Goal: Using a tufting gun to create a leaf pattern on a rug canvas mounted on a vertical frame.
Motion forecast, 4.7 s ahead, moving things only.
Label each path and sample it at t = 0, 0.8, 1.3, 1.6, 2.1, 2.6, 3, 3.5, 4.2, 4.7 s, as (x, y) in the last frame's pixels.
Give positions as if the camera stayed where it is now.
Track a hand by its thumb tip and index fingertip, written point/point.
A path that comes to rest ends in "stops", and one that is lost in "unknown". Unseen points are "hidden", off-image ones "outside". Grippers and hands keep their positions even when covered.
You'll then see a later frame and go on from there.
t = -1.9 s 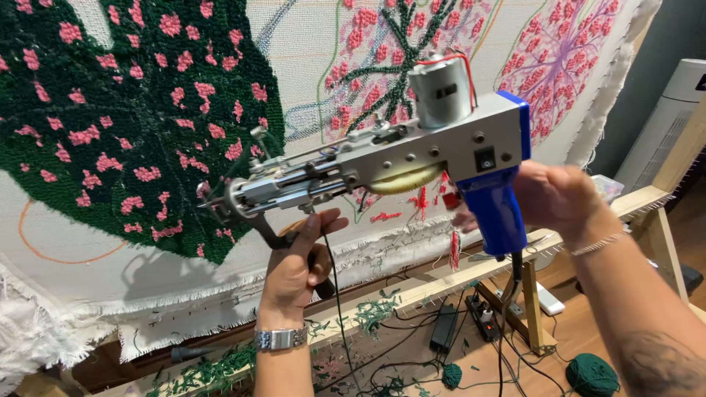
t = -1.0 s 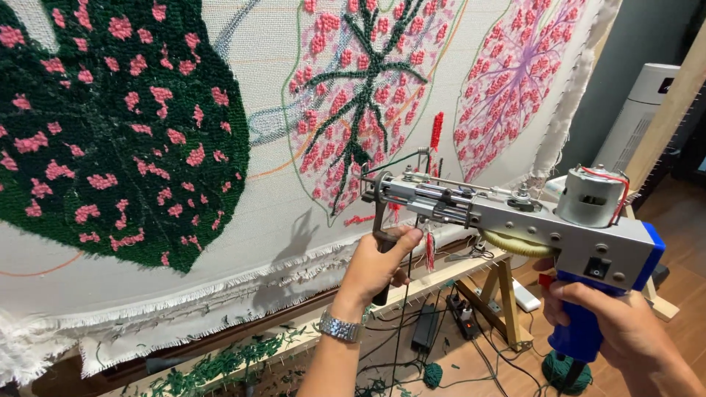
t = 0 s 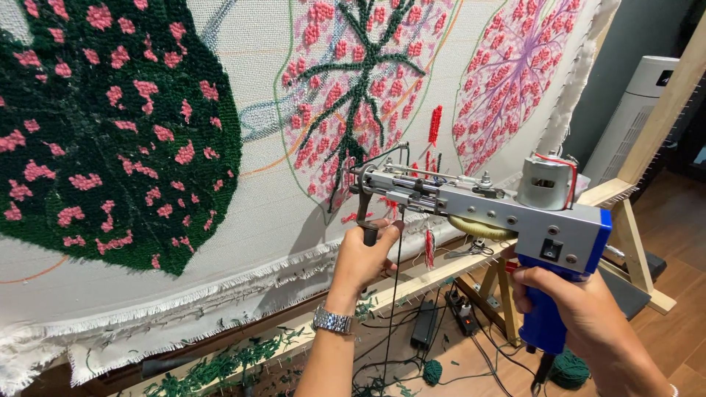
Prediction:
silver and blue tufting gun: (491, 214) (430, 225) (427, 222) (430, 217) (444, 214) (500, 235) (516, 228) (497, 228) (457, 218) (422, 220)
left hand: (397, 227)/(390, 228) (342, 210)/(337, 221) (338, 209)/(330, 221) (341, 202)/(334, 212) (348, 202)/(341, 219) (412, 234)/(416, 238) (415, 238)/(412, 243) (401, 257)/(395, 264) (393, 230)/(383, 233) (370, 216)/(363, 215)
right hand: (524, 273)/(521, 269) (437, 284)/(436, 282) (434, 284)/(425, 268) (435, 282)/(427, 267) (458, 280)/(453, 282) (533, 315)/(517, 284) (551, 309)/(528, 282) (530, 302)/(516, 283) (487, 288)/(468, 271) (434, 278)/(430, 270)

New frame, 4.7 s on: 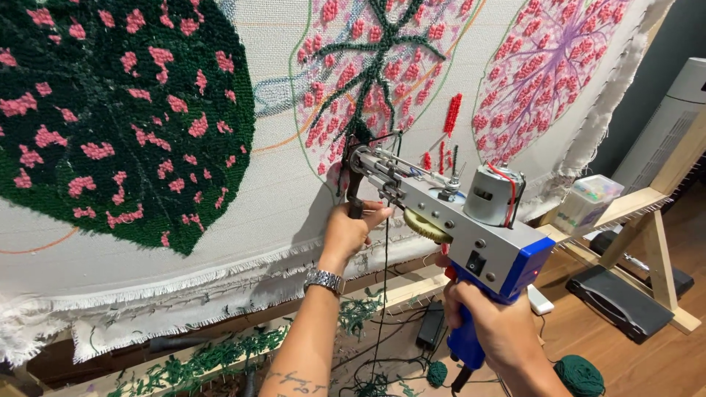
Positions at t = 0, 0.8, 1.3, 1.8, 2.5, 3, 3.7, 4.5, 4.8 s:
silver and blue tufting gun: (445, 221) (455, 209) (477, 208) (552, 236) (564, 238) (561, 236) (527, 222) (443, 228) (449, 220)
left hand: (390, 213)/(382, 211) (389, 202)/(375, 198) (398, 207)/(395, 198) (447, 228)/(455, 237) (439, 239)/(454, 232) (439, 236)/(453, 232) (431, 242)/(427, 250) (393, 208)/(386, 213) (390, 206)/(375, 216)
right hand: (455, 283)/(451, 274) (457, 273)/(450, 264) (489, 281)/(488, 281) (584, 332)/(554, 296) (606, 332)/(563, 297) (602, 322)/(567, 296) (570, 301)/(560, 300) (458, 292)/(451, 276) (460, 287)/(451, 270)

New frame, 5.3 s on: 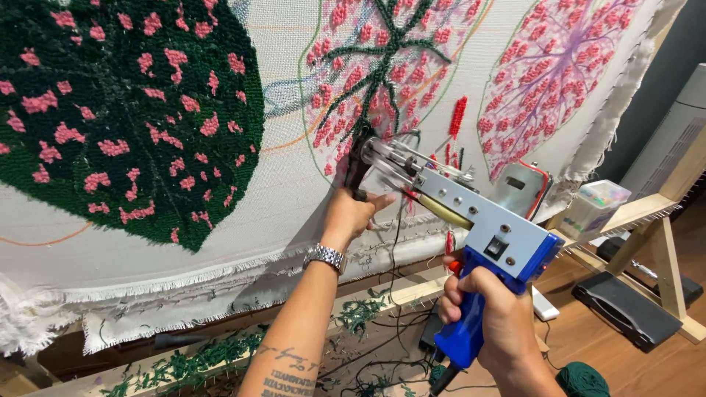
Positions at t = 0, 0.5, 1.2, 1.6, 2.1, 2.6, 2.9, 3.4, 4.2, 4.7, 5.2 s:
silver and blue tufting gun: (463, 212) (479, 203) (557, 210) (573, 208) (583, 205) (590, 204) (580, 207) (574, 211) (519, 217) (509, 215) (505, 212)
left hand: (395, 199)/(375, 199) (401, 199)/(380, 200) (459, 206)/(463, 210) (441, 200)/(431, 200) (366, 156)/(363, 149) (373, 161)/(363, 151) (369, 160)/(362, 158) (375, 144)/(370, 143) (437, 230)/(442, 216) (436, 238)/(429, 244) (431, 226)/(438, 226)
right hand: (465, 280)/(451, 267) (482, 271)/(462, 258) (594, 302)/(578, 284) (607, 316)/(563, 280) (624, 312)/(582, 273) (626, 312)/(587, 276) (619, 312)/(577, 283) (617, 318)/(577, 278) (568, 303)/(534, 273) (558, 297)/(526, 270) (550, 294)/(522, 274)

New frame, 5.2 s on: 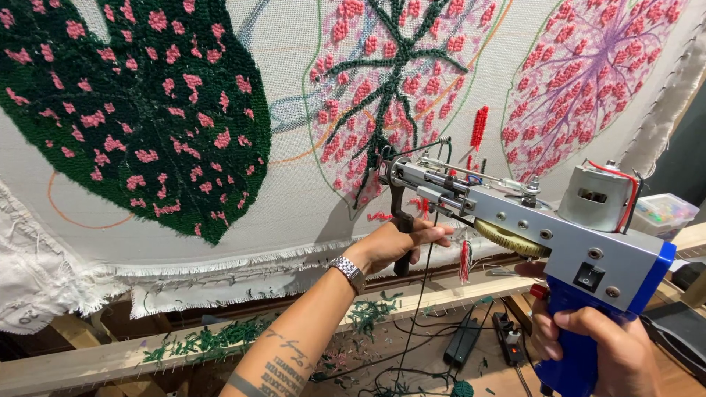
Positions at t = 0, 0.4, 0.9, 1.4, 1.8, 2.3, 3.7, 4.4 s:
silver and blue tufting gun: (522, 224) (521, 225) (517, 222) (455, 228) (470, 219) (463, 219) (615, 228) (599, 236)
left hand: (441, 233)/(451, 234) (439, 242)/(440, 250) (445, 241)/(443, 249) (403, 213)/(403, 214) (392, 205)/(379, 217) (399, 203)/(384, 219) (490, 229)/(492, 235) (465, 250)/(485, 241)
right hand: (564, 314)/(540, 291) (564, 316)/(536, 293) (561, 315)/(531, 292) (463, 303)/(463, 277) (468, 286)/(453, 279) (469, 292)/(462, 293) (661, 345)/(615, 303) (653, 337)/(617, 306)

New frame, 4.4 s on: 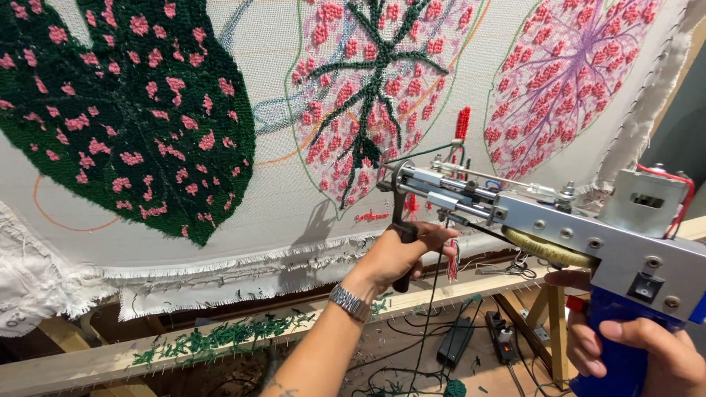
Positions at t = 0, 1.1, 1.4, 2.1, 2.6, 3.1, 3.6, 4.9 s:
silver and blue tufting gun: (560, 232) (531, 247) (531, 247) (509, 248) (497, 244) (449, 243) (455, 265) (416, 253)
left hand: (435, 248)/(455, 238) (420, 252)/(426, 253) (420, 251)/(425, 256) (415, 268)/(412, 273) (416, 260)/(410, 269) (376, 243)/(378, 249) (375, 243)/(375, 258) (349, 226)/(341, 242)
right hand: (612, 328)/(581, 300) (562, 308)/(556, 299) (560, 309)/(555, 300) (539, 308)/(540, 306) (525, 306)/(531, 304) (453, 299)/(460, 300) (460, 333)/(473, 314) (411, 309)/(410, 305)

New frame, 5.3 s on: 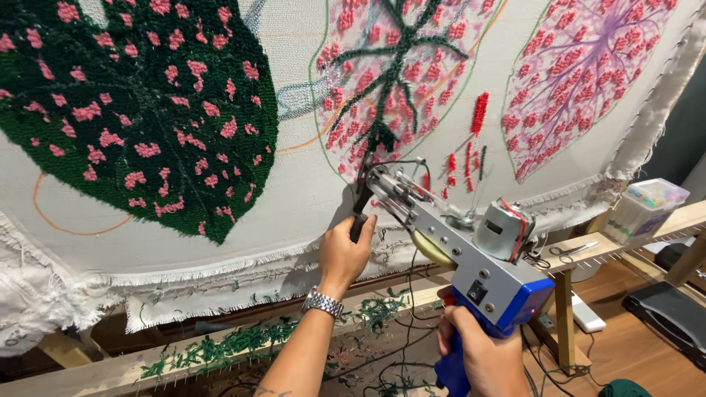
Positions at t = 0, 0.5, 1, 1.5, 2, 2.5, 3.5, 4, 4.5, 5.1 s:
silver and blue tufting gun: (450, 246) (459, 241) (467, 240) (462, 234) (527, 236) (582, 241) (552, 244) (527, 238) (498, 243) (539, 243)
left hand: (374, 217)/(364, 232) (380, 210)/(371, 225) (383, 211)/(379, 226) (379, 205)/(379, 209) (430, 228)/(438, 213) (462, 245)/(464, 255) (446, 239)/(450, 248) (434, 232)/(436, 244) (419, 224)/(416, 241) (439, 237)/(431, 256)
right hand: (450, 305)/(444, 299) (461, 300)/(454, 291) (477, 298)/(471, 278) (473, 294)/(468, 276) (572, 311)/(569, 287) (624, 331)/(594, 304) (594, 329)/(565, 307) (561, 318)/(548, 308) (537, 318)/(525, 294) (583, 325)/(562, 297)

